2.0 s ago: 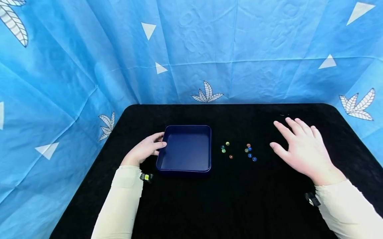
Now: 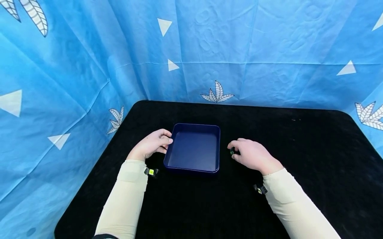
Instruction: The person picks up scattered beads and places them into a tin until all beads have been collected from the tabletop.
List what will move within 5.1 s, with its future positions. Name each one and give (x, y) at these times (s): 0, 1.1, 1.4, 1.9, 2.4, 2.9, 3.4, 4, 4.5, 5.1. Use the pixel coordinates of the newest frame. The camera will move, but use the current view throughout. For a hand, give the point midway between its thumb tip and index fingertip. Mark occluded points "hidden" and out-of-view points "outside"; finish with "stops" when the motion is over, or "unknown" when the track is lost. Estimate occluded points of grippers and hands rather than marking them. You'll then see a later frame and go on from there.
dark blue glass marble: (232, 149) hidden hidden (235, 148) (229, 144) (218, 153) (177, 138) stops
right hand: (230, 153) (233, 152) (235, 152) (234, 148) (228, 144) (215, 153) (210, 155) (228, 142) (229, 147) (229, 152)

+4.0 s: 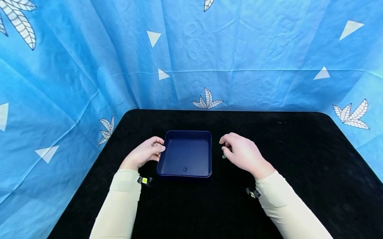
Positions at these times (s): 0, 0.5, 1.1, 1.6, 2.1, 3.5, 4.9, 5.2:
green glass marble: (224, 157) (224, 157) (224, 157) (224, 157) (225, 157) (207, 151) (178, 156) (178, 156)
right hand: (220, 146) (221, 151) (221, 156) (223, 158) (224, 158) (206, 151) (221, 154) (227, 152)

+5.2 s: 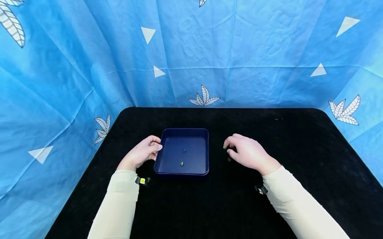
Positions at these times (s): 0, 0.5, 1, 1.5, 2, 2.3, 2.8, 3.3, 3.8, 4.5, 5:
yellow-green glass marble: (225, 147) (225, 147) (226, 147) hidden hidden hidden hidden (207, 152) (200, 154) (166, 152) (166, 152)
right hand: (224, 149) (222, 149) (224, 150) (225, 152) (227, 148) (216, 151) (210, 154) (205, 154) (199, 154) (200, 154) (217, 151)

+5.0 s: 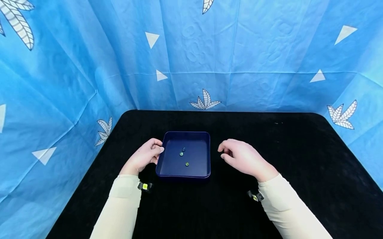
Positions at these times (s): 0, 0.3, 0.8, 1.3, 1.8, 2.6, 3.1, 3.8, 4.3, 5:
right hand: (219, 153) (226, 154) (233, 153) (230, 161) (227, 164) (230, 165) (223, 160) (205, 150) (195, 143) (190, 142)

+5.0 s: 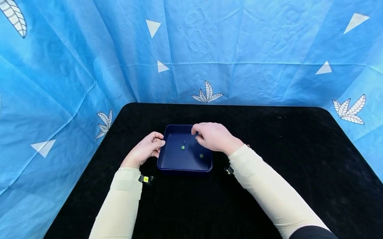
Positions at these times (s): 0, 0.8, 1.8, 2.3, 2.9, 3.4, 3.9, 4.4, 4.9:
right hand: (193, 136) (214, 135) (243, 143) (247, 146) (249, 147) (249, 149) (250, 147) (246, 143) (231, 143)

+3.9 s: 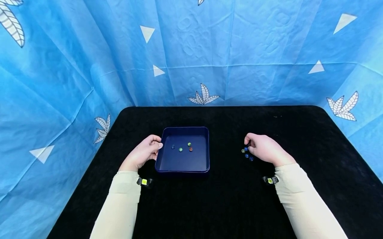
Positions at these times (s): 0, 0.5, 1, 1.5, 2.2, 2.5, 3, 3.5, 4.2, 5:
orange-brown glass marble: hidden hidden hidden hidden (202, 137) (198, 137) (192, 148) stops
right hand: (247, 146) (242, 143) (228, 143) (216, 143) (198, 139) (194, 138) (194, 137) (205, 138) (233, 138) (246, 146)

